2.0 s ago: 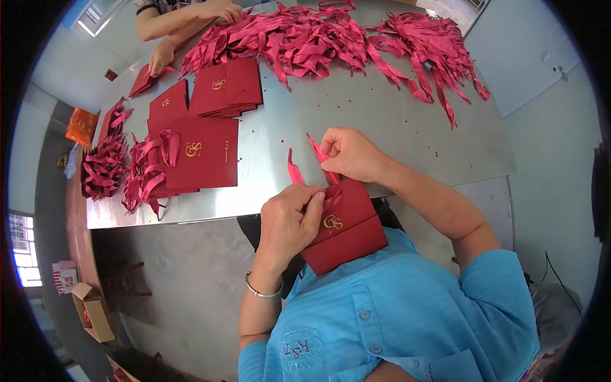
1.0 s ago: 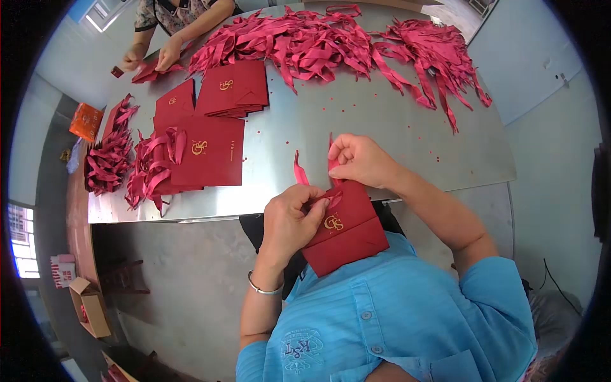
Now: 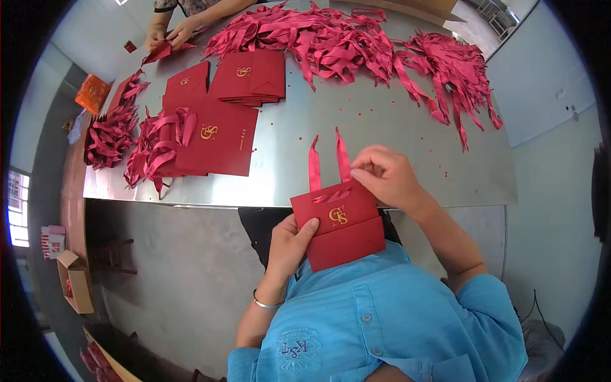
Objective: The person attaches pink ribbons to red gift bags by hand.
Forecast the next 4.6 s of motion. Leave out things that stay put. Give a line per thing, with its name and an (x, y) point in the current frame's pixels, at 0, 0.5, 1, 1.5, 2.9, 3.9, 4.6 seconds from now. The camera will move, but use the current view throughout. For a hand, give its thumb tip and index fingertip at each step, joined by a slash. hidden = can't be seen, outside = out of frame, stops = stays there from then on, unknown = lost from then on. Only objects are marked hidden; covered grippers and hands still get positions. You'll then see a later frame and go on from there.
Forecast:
red gift bag with gold logo: (339, 224) (338, 223) (346, 220) (336, 220) (349, 220) (352, 223) (383, 191)
pink satin ribbon: (331, 197) (328, 196) (343, 168) (329, 193) (342, 192) (348, 187) (363, 162)
left hand: (315, 217)/(320, 211) (308, 231)/(292, 225) (344, 188)/(343, 178) (314, 202)/(297, 188) (325, 206)/(326, 189) (335, 213)/(339, 185) (292, 210)/(287, 183)
right hand: (356, 173)/(359, 168) (348, 185)/(349, 181) (356, 168)/(358, 167) (321, 176)/(316, 176) (366, 173)/(364, 166) (368, 187)/(374, 165) (418, 202)/(409, 191)

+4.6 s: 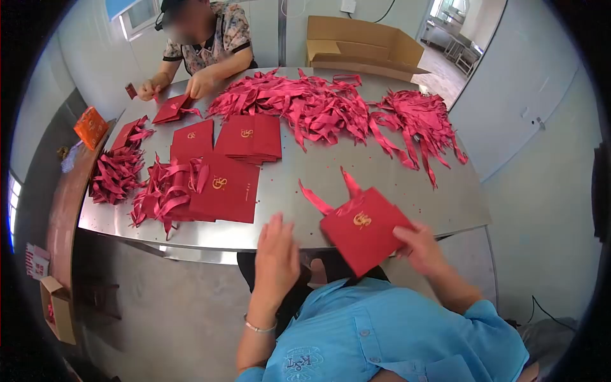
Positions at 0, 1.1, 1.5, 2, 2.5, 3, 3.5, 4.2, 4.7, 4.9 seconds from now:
red gift bag with gold logo: (368, 230) (353, 209) (348, 213) stops
pink satin ribbon: (349, 207) (305, 174) (308, 174) stops
pink satin ribbon: hidden hidden hidden hidden (352, 130) (351, 113) (360, 114) (345, 195) (321, 174) (329, 183)
left hand: (297, 245)/(294, 222) (339, 223)/(325, 198) (340, 225)/(324, 198) (339, 227)/(325, 200) (339, 224)/(328, 197) (340, 223)/(330, 196) (351, 223)/(341, 197) (325, 175)/(340, 177) (277, 171)/(289, 164) (294, 177)/(304, 172)
right hand: (397, 230)/(389, 224) (364, 219)/(354, 197) (333, 200)/(331, 174) (343, 144)/(347, 122) (357, 129)/(359, 126) (354, 110)/(358, 112) (363, 114)/(366, 124) (390, 222)/(387, 214) (387, 183)/(387, 179) (371, 184)/(367, 168)

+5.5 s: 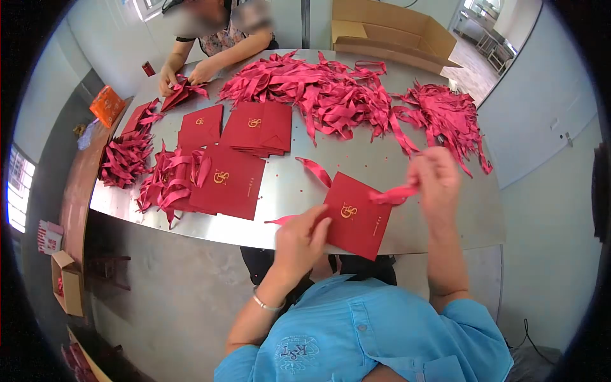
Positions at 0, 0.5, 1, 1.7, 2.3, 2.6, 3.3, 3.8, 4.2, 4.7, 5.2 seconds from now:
red gift bag with gold logo: (355, 215) (355, 216) (336, 242) (339, 264) (341, 273) (341, 273) (340, 271) (343, 269) (343, 272) stops
pink satin ribbon: (318, 172) (323, 171) (351, 188) (351, 200) (345, 207) stops
pink satin ribbon: (395, 195) (431, 181) (430, 189) (417, 194) (410, 199) (415, 201) (417, 200) (417, 203) (417, 203) (412, 207) (411, 207)
left hand: (326, 220)/(324, 211) (335, 204)/(332, 192) (327, 213)/(339, 206) (340, 236)/(349, 232) (343, 248)/(352, 238) (345, 246)/(351, 238) (352, 236)/(347, 240) (348, 235)/(348, 236) (353, 234)/(347, 240) (346, 227)/(348, 234) (345, 227)/(347, 235)
right hand: (416, 163)/(418, 156) (380, 199)/(384, 195) (378, 208)/(380, 205) (358, 219)/(357, 216) (356, 226)/(354, 222) (359, 225)/(358, 220) (368, 222)/(372, 217) (371, 234)/(372, 228) (370, 237)/(372, 233) (363, 240)/(363, 237) (364, 236)/(366, 235)

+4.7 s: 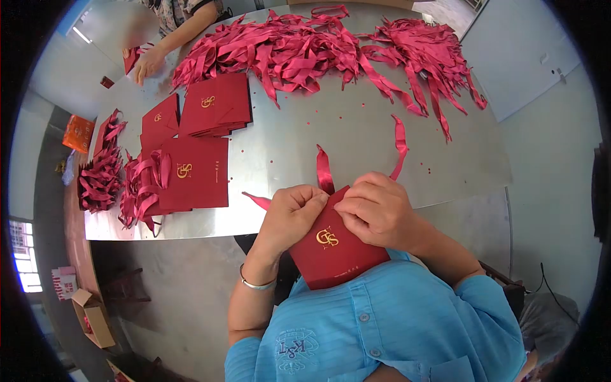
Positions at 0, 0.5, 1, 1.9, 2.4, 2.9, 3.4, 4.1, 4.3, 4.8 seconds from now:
pink satin ribbon: (325, 172) (323, 171) (327, 171) (328, 162) (272, 205) (270, 202) (277, 200) stops
pink satin ribbon: (400, 159) (398, 161) (398, 163) (356, 203) (382, 198) (381, 204) (361, 223) (363, 224) (363, 223) (365, 218)
left hand: (325, 196)/(330, 202) (324, 197)/(328, 205) (327, 198)/(328, 201) (335, 208)/(332, 200) stops
right hand: (347, 208)/(344, 207) (347, 204)/(348, 204) (349, 208)/(350, 209) (341, 191)/(336, 187) (337, 203)/(328, 203) (334, 199)/(324, 188) (330, 141)/(335, 131) (356, 120)/(359, 119) (377, 157)/(383, 158) (404, 146)/(412, 145)

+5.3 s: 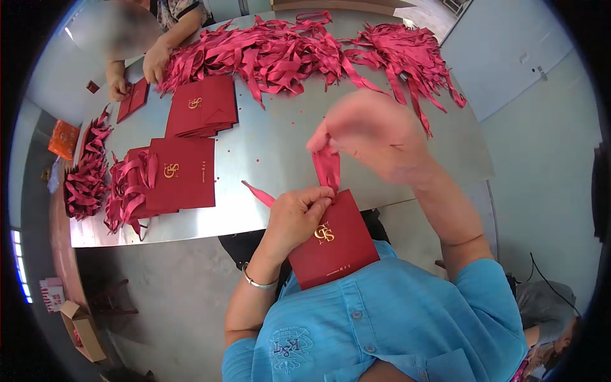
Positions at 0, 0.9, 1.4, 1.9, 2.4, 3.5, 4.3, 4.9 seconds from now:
red gift bag with gold logo: (331, 241) (334, 236) (326, 239) (321, 238) (320, 238) (316, 244) stops
pink satin ribbon: (262, 196) (261, 198) (246, 199) (250, 196) (249, 196) (247, 204) stops
pink satin ribbon: (331, 174) (324, 170) (320, 169) (319, 168) (319, 164) (313, 169) (313, 166) (307, 168)
left hand: (325, 201)/(330, 196) (324, 196)/(318, 192) (301, 202)/(301, 188) (270, 210)/(278, 203) (272, 212)/(281, 208) (287, 231)/(293, 219) (293, 228)/(297, 219) (295, 224)/(291, 219)
right hand: (335, 139)/(329, 129) (324, 151)/(319, 129) (317, 219)/(316, 214) (311, 207)/(308, 203) (306, 205)/(304, 199) (303, 210)/(301, 204) (301, 210)/(300, 204) (300, 214)/(297, 212)

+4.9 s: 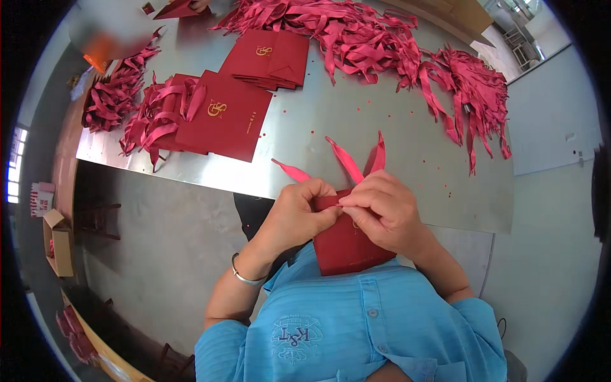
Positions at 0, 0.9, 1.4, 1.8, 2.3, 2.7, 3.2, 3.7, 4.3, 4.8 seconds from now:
red gift bag with gold logo: (350, 236) (346, 234) (347, 234) (347, 235) (354, 234) (360, 235) stops
pink satin ribbon: (293, 172) (286, 173) (289, 173) (292, 170) (295, 170) (301, 170) (306, 172) (307, 173) (308, 178) (307, 183)
pink satin ribbon: (376, 160) (370, 163) (372, 163) (375, 163) (375, 213) (381, 214) (370, 211) (346, 202) (367, 204) (368, 213)
left hand: (336, 211)/(334, 205) (328, 206)/(332, 201) (330, 206)/(335, 201) (330, 203)/(335, 200) (335, 204)/(339, 201) (332, 205)/(331, 198) (335, 199)/(340, 189) (335, 204)/(338, 201) (333, 207)/(334, 203) (334, 214)/(337, 209)
right hand: (350, 204)/(351, 201) (355, 205)/(354, 203) (352, 205)/(351, 203) (349, 210)/(349, 209) (364, 177)/(359, 169) (349, 187)/(340, 183) (372, 219)/(373, 214) (351, 197)/(349, 195) (345, 188)/(338, 186) (343, 204)/(319, 197)

